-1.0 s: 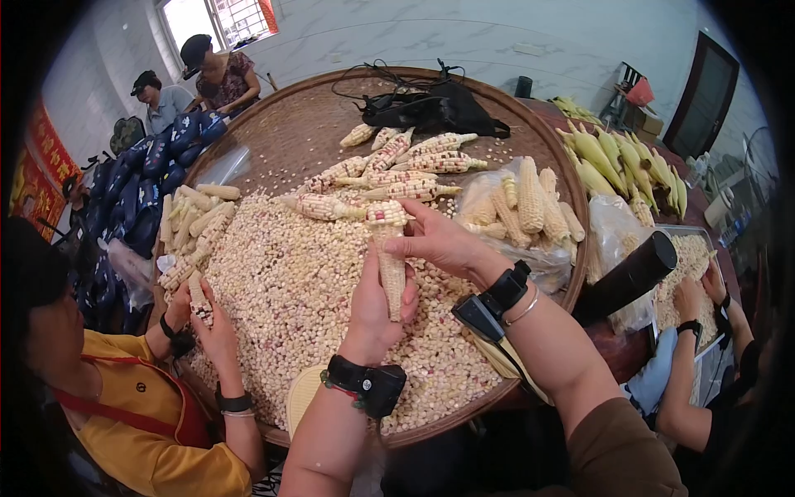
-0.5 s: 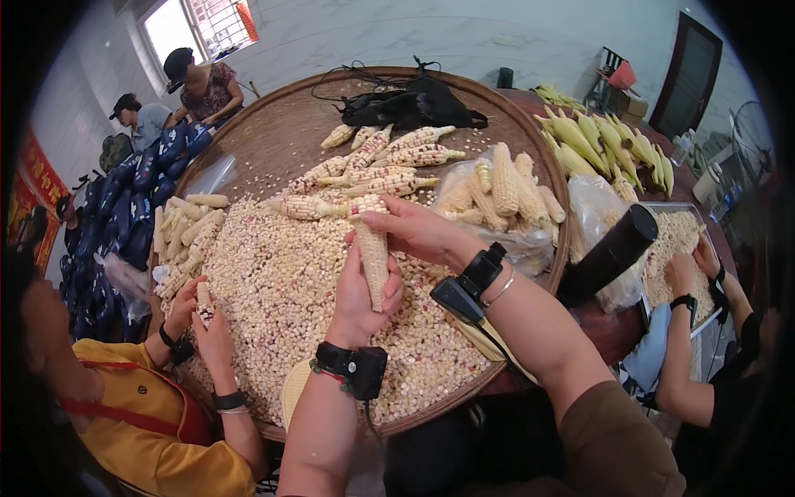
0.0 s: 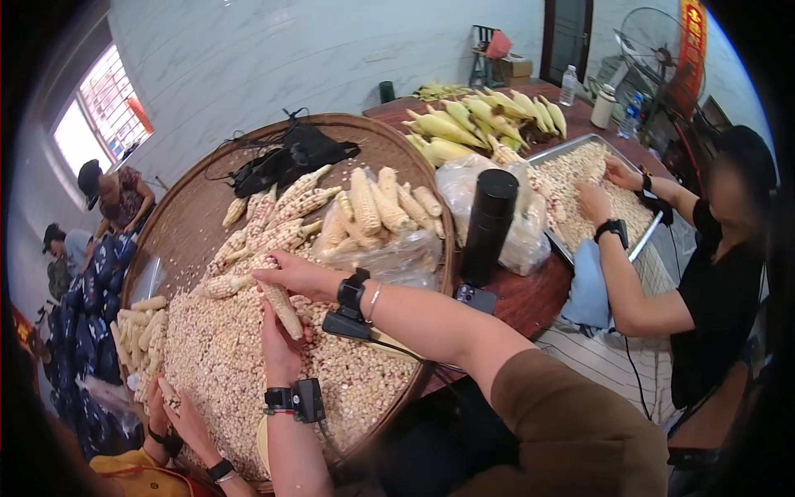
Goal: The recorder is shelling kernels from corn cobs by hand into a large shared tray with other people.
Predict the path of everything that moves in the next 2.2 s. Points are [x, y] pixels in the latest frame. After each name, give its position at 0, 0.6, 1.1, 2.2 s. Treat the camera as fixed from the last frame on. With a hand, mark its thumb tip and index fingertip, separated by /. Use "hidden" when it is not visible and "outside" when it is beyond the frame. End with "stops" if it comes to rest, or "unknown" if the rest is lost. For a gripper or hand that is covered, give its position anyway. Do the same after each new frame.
mostly shelled corn cob: [278, 302] [288, 293] [296, 305] [302, 314]
left hand: [265, 299]/[291, 298] [276, 302]/[292, 308] [238, 301]/[264, 292] [248, 293]/[272, 288]
right hand: [256, 272]/[261, 263] [253, 273]/[265, 260] [262, 290]/[263, 283] [264, 310]/[253, 295]

